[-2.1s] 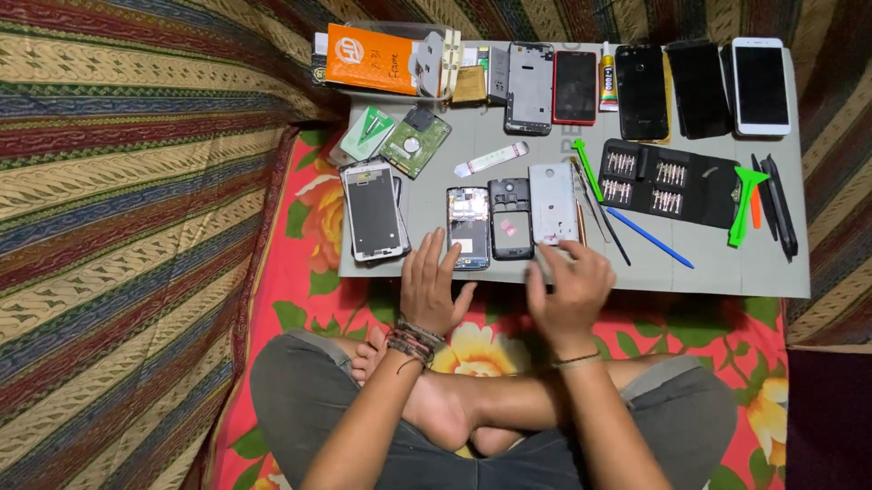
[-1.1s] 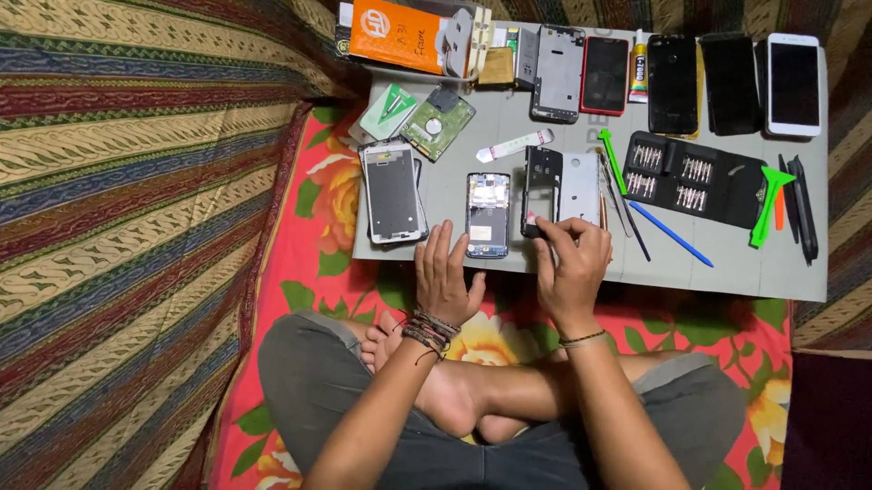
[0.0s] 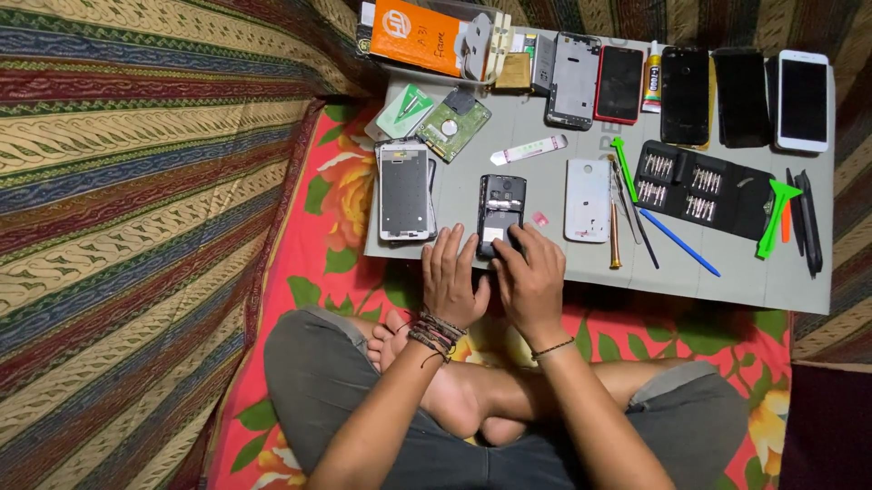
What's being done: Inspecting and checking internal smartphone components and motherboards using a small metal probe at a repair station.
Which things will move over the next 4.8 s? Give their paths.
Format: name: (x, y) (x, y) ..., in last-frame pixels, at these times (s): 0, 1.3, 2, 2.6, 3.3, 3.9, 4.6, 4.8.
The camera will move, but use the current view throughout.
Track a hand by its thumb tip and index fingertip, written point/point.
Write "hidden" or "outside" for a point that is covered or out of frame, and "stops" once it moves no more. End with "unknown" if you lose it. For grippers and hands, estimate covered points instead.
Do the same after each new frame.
black plastic phone midframe: (501, 214) (502, 216) (496, 231) (483, 244) (497, 327) (488, 358) (510, 376) (509, 380)
opened smartphone body with motherboard: (499, 220) (500, 224) (494, 238) (483, 251) (494, 337) (487, 368) (508, 387) (507, 391)
left hand: (484, 274)/(477, 233) (486, 276)/(484, 240) (473, 260)/(469, 236) (474, 267)/(456, 243) (482, 322)/(487, 272) (493, 353)/(504, 307) (511, 362)/(526, 340) (513, 358)/(528, 339)
right hand: (494, 256)/(495, 239) (492, 250)/(516, 219) (512, 264)/(526, 236) (509, 266)/(515, 242) (525, 342)/(532, 314) (513, 373)/(530, 346) (528, 362)/(523, 362) (526, 350)/(516, 359)

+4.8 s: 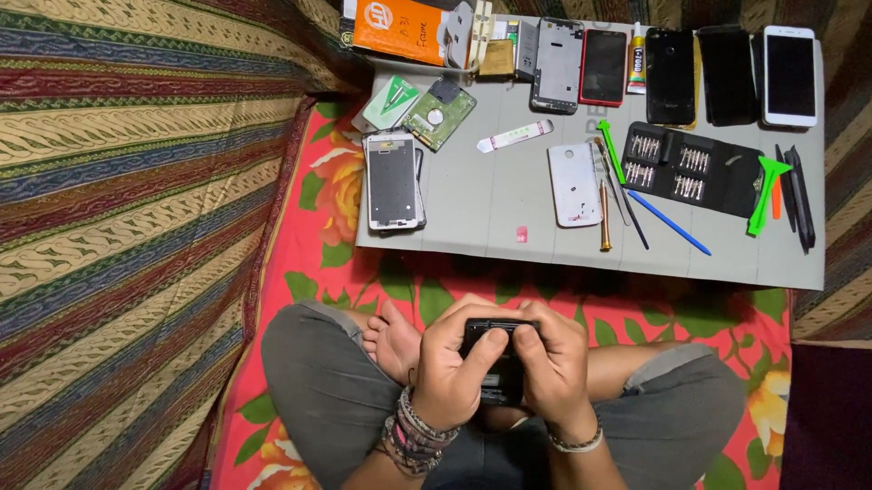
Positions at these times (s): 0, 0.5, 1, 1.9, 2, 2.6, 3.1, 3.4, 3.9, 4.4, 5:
black plastic phone midframe: (500, 358) (502, 358) (507, 309) (489, 262) (489, 264) (496, 292) (471, 303) (466, 306) (468, 307) (461, 307) (511, 336)
opened smartphone body with motherboard: (500, 370) (501, 369) (508, 319) (490, 272) (491, 272) (493, 302) (474, 309) (470, 313) (472, 312) (466, 311) (511, 333)
left hand: (503, 336)/(518, 317) (494, 325)/(495, 325) (502, 306)/(480, 345) (481, 305)/(478, 340) (484, 307)/(480, 343) (474, 317)/(489, 334) (471, 297)/(478, 285) (468, 299)/(478, 298) (477, 306)/(471, 283) (468, 304)/(472, 296) (511, 337)/(491, 313)
right hand: (518, 329)/(509, 339) (532, 312)/(514, 330) (526, 246)/(513, 282) (510, 304)/(502, 323) (512, 304)/(505, 325) (493, 336)/(493, 350) (490, 331)/(491, 323) (486, 335)/(487, 329) (487, 334)/(491, 328) (477, 330)/(486, 324) (526, 349)/(527, 328)

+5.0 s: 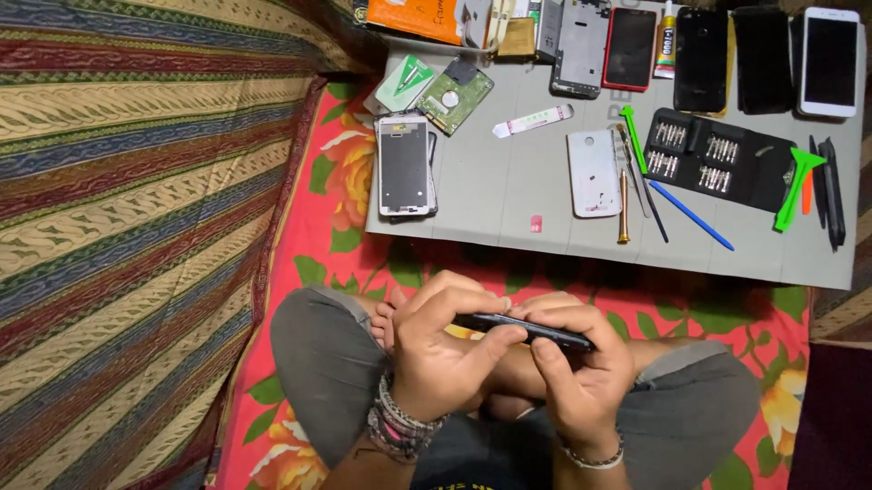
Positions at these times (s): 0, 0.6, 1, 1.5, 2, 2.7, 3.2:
black plastic phone midframe: (519, 329) (511, 328) (530, 336) (542, 354) (553, 360) (500, 300) (516, 306)
opened smartphone body with motherboard: (519, 327) (511, 327) (533, 333) (544, 353) (554, 358) (503, 300) (521, 304)
left hand: (519, 331)/(499, 305) (507, 330)/(481, 312) (528, 341)/(528, 319) (539, 357)/(536, 337) (541, 355)/(541, 336) (490, 280)/(516, 275) (486, 280)/(516, 251)
right hand: (534, 343)/(536, 322) (522, 342)/(535, 320) (537, 346)/(543, 326) (547, 363)/(549, 345) (554, 366)/(557, 346) (516, 313)/(544, 252) (546, 304)/(561, 276)

